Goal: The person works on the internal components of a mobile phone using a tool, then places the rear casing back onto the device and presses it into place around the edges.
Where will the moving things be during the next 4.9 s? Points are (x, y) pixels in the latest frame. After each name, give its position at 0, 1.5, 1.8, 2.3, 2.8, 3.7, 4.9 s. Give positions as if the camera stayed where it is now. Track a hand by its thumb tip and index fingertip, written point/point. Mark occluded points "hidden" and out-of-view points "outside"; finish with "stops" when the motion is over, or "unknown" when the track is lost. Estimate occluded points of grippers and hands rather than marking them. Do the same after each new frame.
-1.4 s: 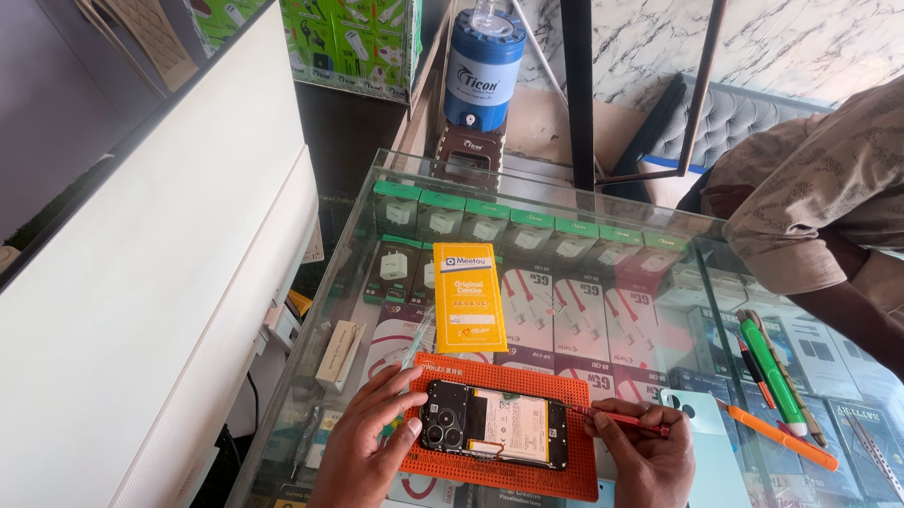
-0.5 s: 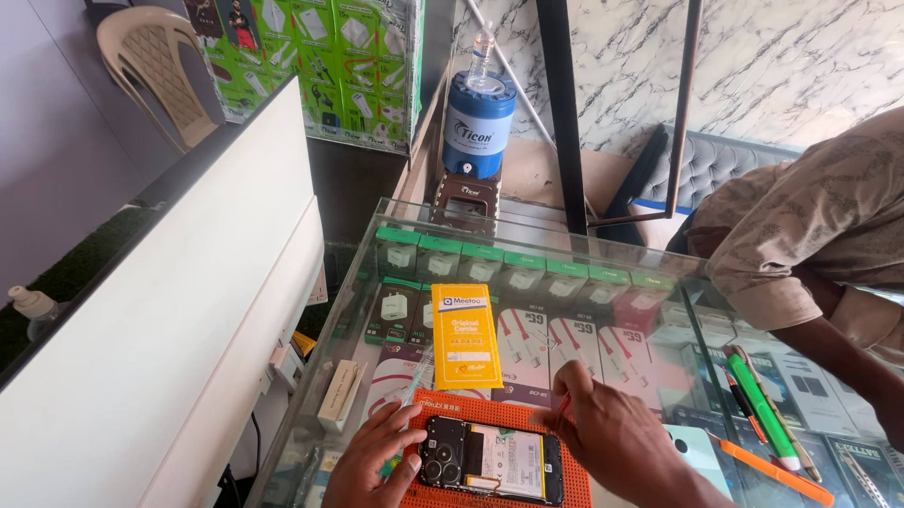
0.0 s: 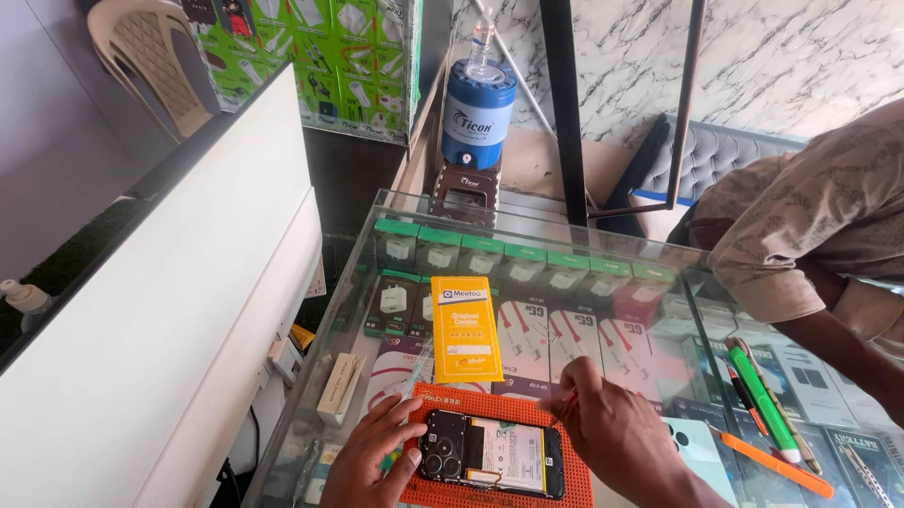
red precision screwdriver: (565, 405) (604, 353) stops
mint green phone rear casing: (702, 463) (702, 463) (702, 463) (697, 482) outside outside (475, 464)
left hand: (416, 447)/(423, 428) outside/(533, 479) outside/(534, 480) outside/(528, 477) outside/(420, 433) outside/(417, 497) (429, 441)/(432, 440)
right hand: (561, 413)/(581, 393) (648, 382)/(657, 368) (682, 507)/(731, 483) outside/(735, 486) outside/(561, 482) (507, 502)/(492, 474) (520, 473)/(510, 451)

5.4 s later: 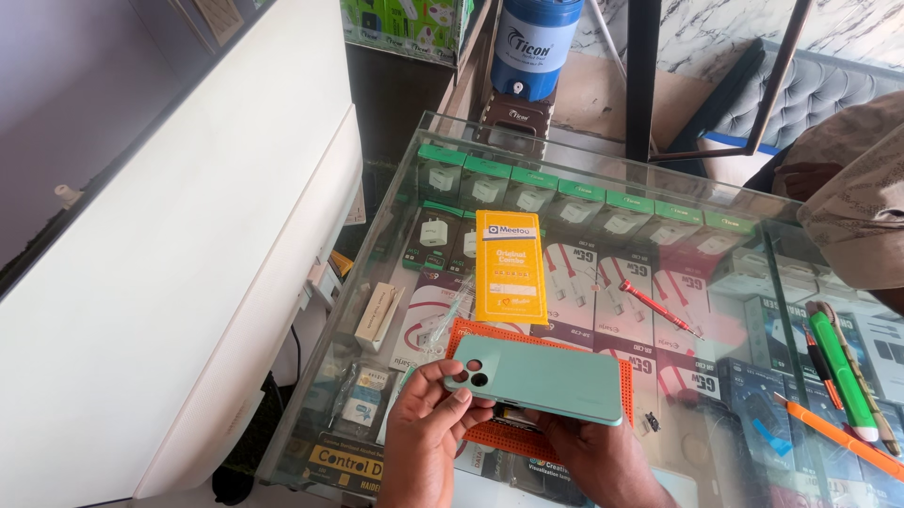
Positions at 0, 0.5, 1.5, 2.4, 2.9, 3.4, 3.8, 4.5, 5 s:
mint green phone rear casing: (537, 378) (525, 376) (555, 371) (545, 378) (545, 390) (544, 394) stops
left hand: (461, 391)/(460, 370) (477, 393)/(451, 367) (506, 405)/(480, 372) (505, 404)/(479, 371) (508, 411)/(477, 366) (501, 434)/(470, 372) (493, 435)/(474, 400) (492, 431)/(484, 400) (500, 435)/(499, 408)
right hand: (531, 410)/(537, 380) (538, 418)/(543, 397) (539, 419)/(546, 413) (594, 436)/(611, 391) (570, 446)/(560, 378) (560, 450)/(554, 387) (554, 455)/(550, 389) (553, 452)/(547, 386) (543, 453)/(549, 386)

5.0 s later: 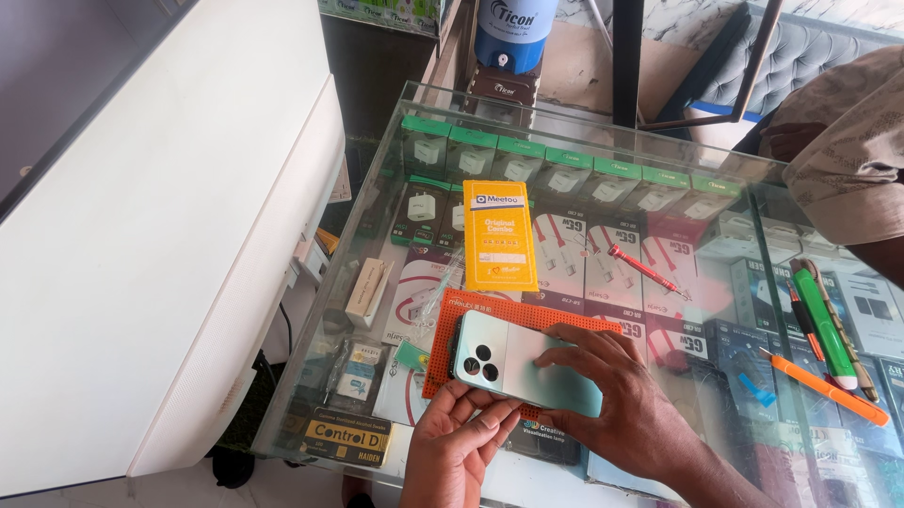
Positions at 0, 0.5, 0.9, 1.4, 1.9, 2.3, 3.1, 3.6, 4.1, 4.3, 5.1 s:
left hand: (492, 406)/(490, 381) (490, 412)/(486, 374) (497, 411)/(487, 370) (499, 411)/(486, 367) (501, 411)/(489, 370) (502, 414)/(490, 369) (523, 407)/(493, 352) (523, 399)/(486, 346) (523, 397)/(492, 349) stops
right hand: (534, 421)/(539, 356) (542, 422)/(539, 355) (539, 423)/(536, 357) (538, 424)/(538, 356) (554, 421)/(544, 352) (545, 423)/(544, 354) stops

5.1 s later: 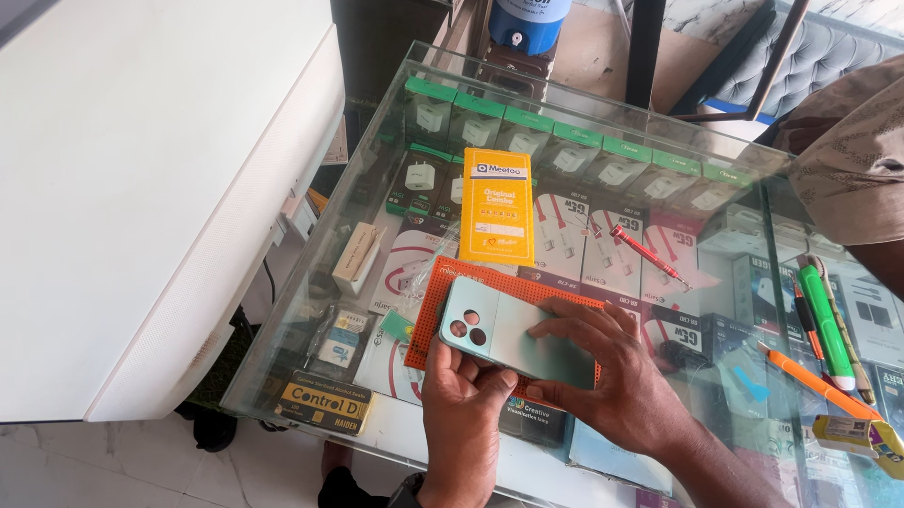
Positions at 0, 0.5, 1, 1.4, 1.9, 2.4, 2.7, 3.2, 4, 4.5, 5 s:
mint green phone rear casing: (517, 333) (519, 331) (530, 327) (550, 315) (546, 315) (547, 315) (535, 317) stops
left hand: (511, 374)/(485, 320) (510, 373)/(485, 319) (512, 372)/(490, 320) (506, 375)/(481, 323) (484, 373)/(505, 345) (487, 375)/(498, 352) (503, 346)/(506, 342) (516, 352)/(499, 331) (516, 359)/(495, 333) (528, 349)/(504, 331) (529, 348)/(504, 324)
right hand: (529, 394)/(535, 323) (533, 392)/(541, 327) (544, 387)/(548, 321) (559, 376)/(571, 311) (556, 378)/(568, 312) (556, 378)/(565, 309) (549, 380)/(555, 315) (538, 379)/(542, 317) (539, 379)/(543, 315) (544, 375)/(548, 314) (546, 372)/(546, 313)

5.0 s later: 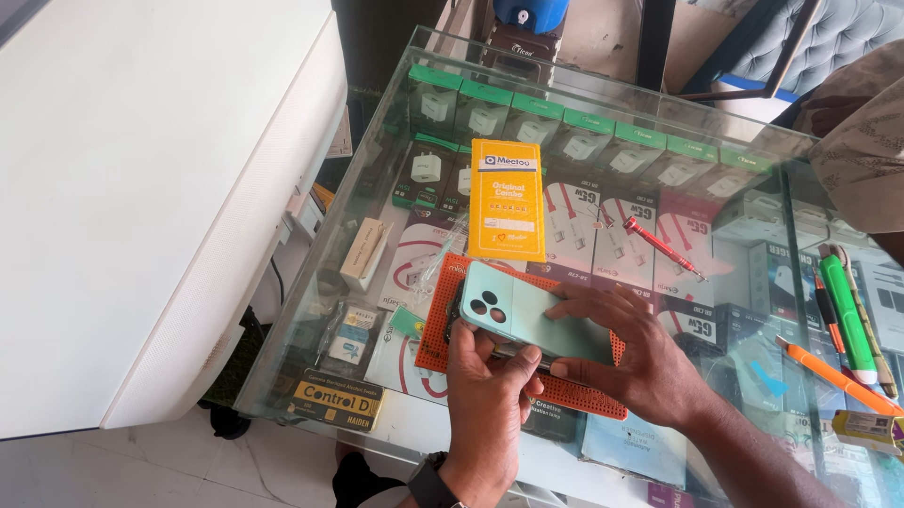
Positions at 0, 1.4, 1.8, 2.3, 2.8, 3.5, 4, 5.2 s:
left hand: (536, 349)/(510, 324) (528, 344)/(522, 344) (517, 351)/(521, 350) (525, 356)/(524, 345) (496, 384)/(515, 344) (510, 344)/(516, 338) (523, 353)/(501, 325) (525, 352)/(524, 356)
right hand: (554, 373)/(554, 311) (552, 368)/(554, 308) (552, 370)/(553, 309) (554, 368)/(556, 307) (567, 372)/(572, 307) (564, 375)/(569, 312) (553, 375)/(551, 317) (555, 375)/(552, 315)

